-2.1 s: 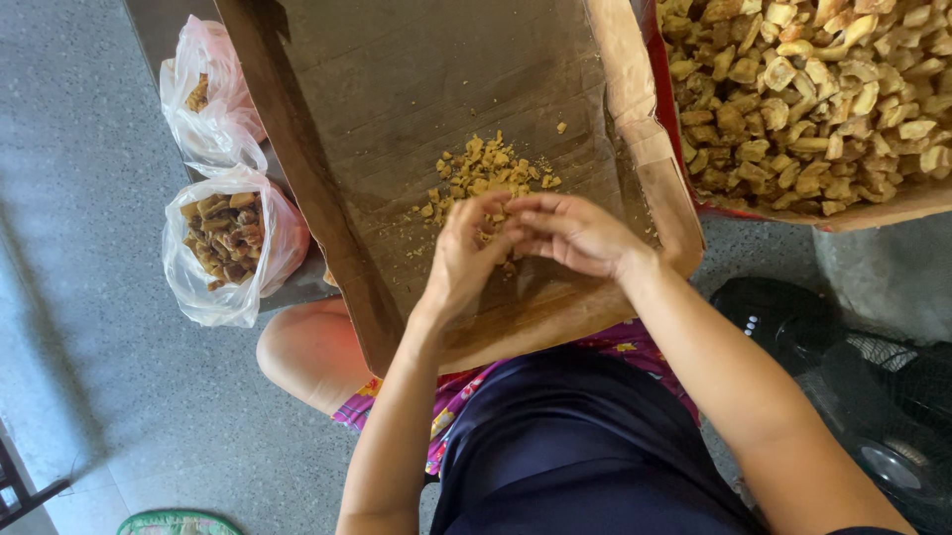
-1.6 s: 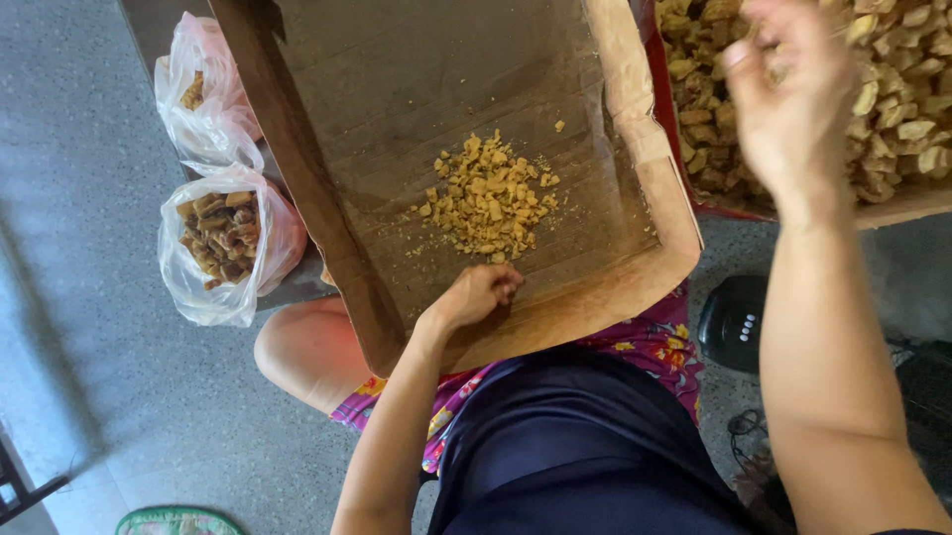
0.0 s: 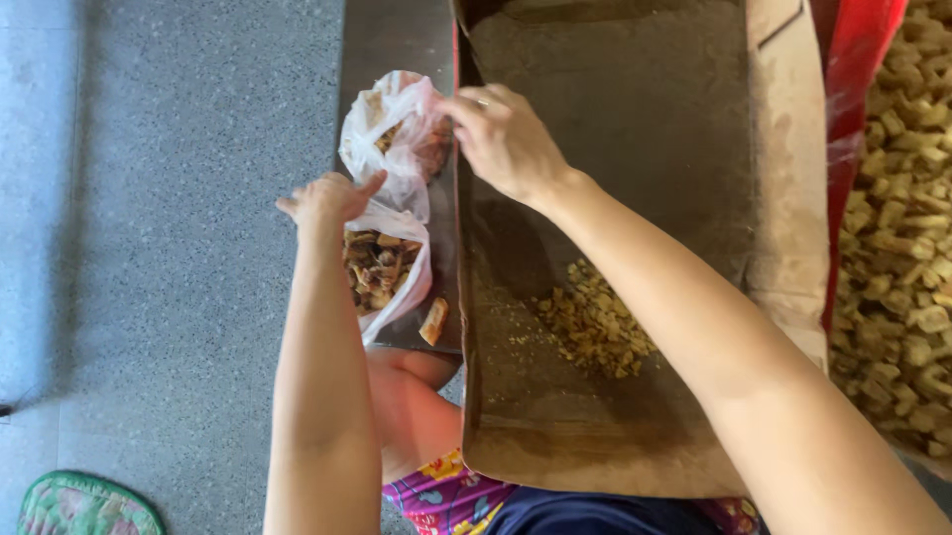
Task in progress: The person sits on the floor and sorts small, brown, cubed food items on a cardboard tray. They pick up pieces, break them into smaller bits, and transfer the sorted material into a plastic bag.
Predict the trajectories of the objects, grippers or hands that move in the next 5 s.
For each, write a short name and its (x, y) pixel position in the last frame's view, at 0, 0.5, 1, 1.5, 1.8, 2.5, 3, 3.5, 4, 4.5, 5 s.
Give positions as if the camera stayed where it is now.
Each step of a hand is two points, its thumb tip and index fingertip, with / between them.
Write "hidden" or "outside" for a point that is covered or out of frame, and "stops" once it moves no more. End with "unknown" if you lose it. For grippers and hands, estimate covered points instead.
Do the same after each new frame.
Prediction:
white plastic bag of yellow crumbs: (397, 137) (375, 131) (290, 84) (520, 146) (573, 154) (578, 148) (580, 154) (573, 149) (558, 148) stops
pile of yellow food crumbs: (598, 320) (598, 320) (598, 320) (598, 320) (598, 320) (579, 258) (582, 272) (591, 273) (556, 287) (555, 270) (539, 251)
left hand: (383, 176)/(328, 181) (311, 137)/(313, 126) (177, 116)/(211, 123) (431, 160)/(420, 153) (478, 178)/(492, 160) (496, 182)/(500, 127) (506, 194)/(502, 110) (506, 178)/(490, 100) (502, 168)/(486, 93) (493, 170)/(475, 96) (495, 178)/(478, 104)
right hand: (462, 130)/(444, 105) (404, 60)/(402, 54) outside (597, 57)/(603, 73) (663, 160)/(678, 150) (556, 286)/(557, 256) (569, 196)/(559, 199) (613, 177)/(607, 165) (550, 255)/(547, 226) (561, 341)/(558, 263) (531, 293)/(525, 268)

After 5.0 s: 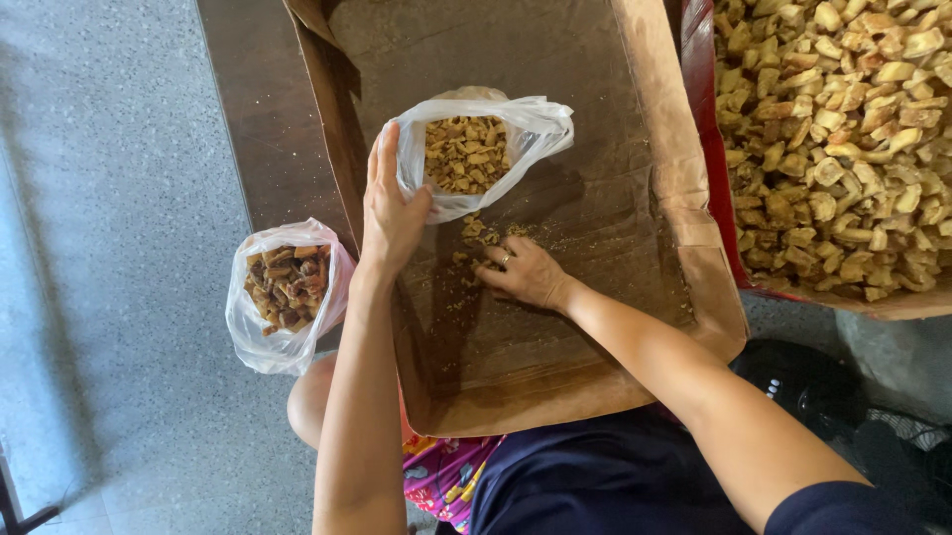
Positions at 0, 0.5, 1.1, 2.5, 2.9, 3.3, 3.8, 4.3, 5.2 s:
pile of yellow food crumbs: (491, 250) (499, 253) (511, 265) stops
left hand: (423, 190)/(389, 121) (425, 204)/(398, 121) (424, 204)/(417, 152) (402, 227)/(403, 212) (410, 226)/(408, 209) (412, 225)/(410, 209) (416, 224)/(415, 209) (415, 224)/(414, 207) (406, 216)/(406, 198)
right hand: (491, 293)/(480, 269) (463, 204)/(465, 194) (495, 125)/(486, 118) (451, 170)/(453, 167) (490, 165)/(476, 161) (492, 167)/(475, 162) (494, 161)/(482, 141) (495, 159)/(482, 137) (549, 309)/(548, 234)

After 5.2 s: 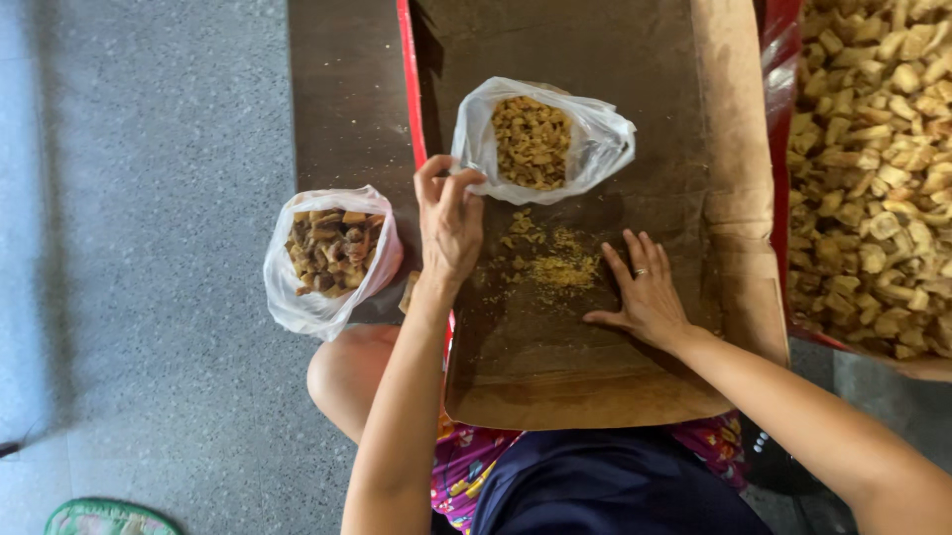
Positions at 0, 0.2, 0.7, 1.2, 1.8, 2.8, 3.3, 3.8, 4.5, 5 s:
pile of yellow food crumbs: (552, 260) (545, 260) (508, 261) (534, 279) (547, 254) (569, 259) (552, 264) (568, 264) (585, 264) (595, 266)
right hand: (584, 315)/(598, 241) (546, 312)/(561, 234) (507, 288)/(495, 268) (521, 301)/(520, 242) (534, 257)/(544, 253) (513, 99)/(530, 108) (526, 277)/(521, 266) (569, 263)/(562, 251) (588, 276)/(579, 259) (599, 281)/(596, 244)

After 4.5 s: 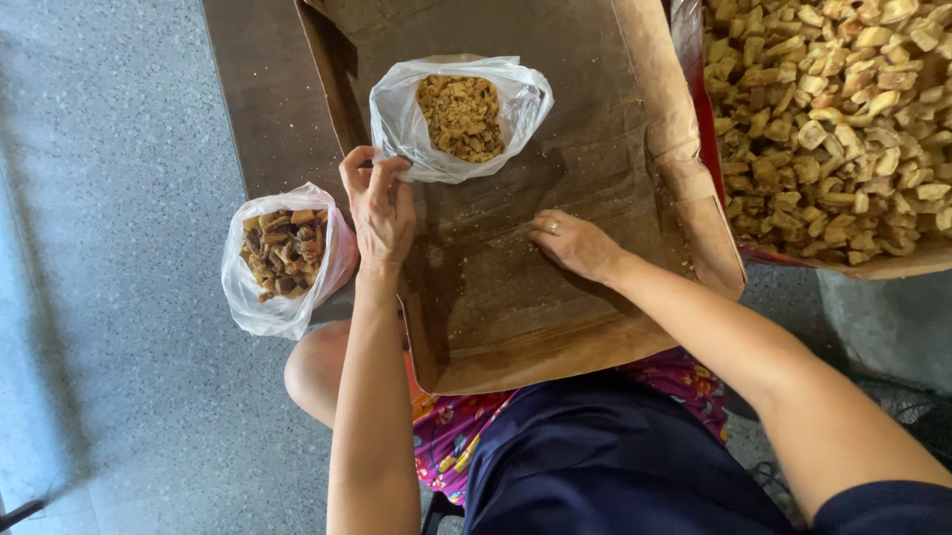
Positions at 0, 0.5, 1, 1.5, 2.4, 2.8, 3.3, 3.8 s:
white plastic bag of yellow crumbs: (461, 117) (461, 117) (461, 117) (461, 117) (461, 117) (461, 117) (460, 111) (439, 106)
pile of yellow food crumbs: (537, 232) (544, 232) (538, 229) (541, 231) (478, 111) hidden hidden hidden
left hand: (398, 183)/(402, 163) (401, 181)/(405, 163) (401, 184)/(403, 165) (399, 184)/(402, 166) (402, 186)/(404, 166) (404, 185)/(406, 161) (439, 138)/(425, 118) (403, 149)/(370, 84)
right hand: (542, 244)/(530, 229) (550, 245)/(542, 210) (547, 247)/(528, 228) (560, 249)/(540, 230) (489, 105)/(473, 95) (441, 98)/(445, 104) (462, 95)/(445, 97) (491, 59)/(488, 53)

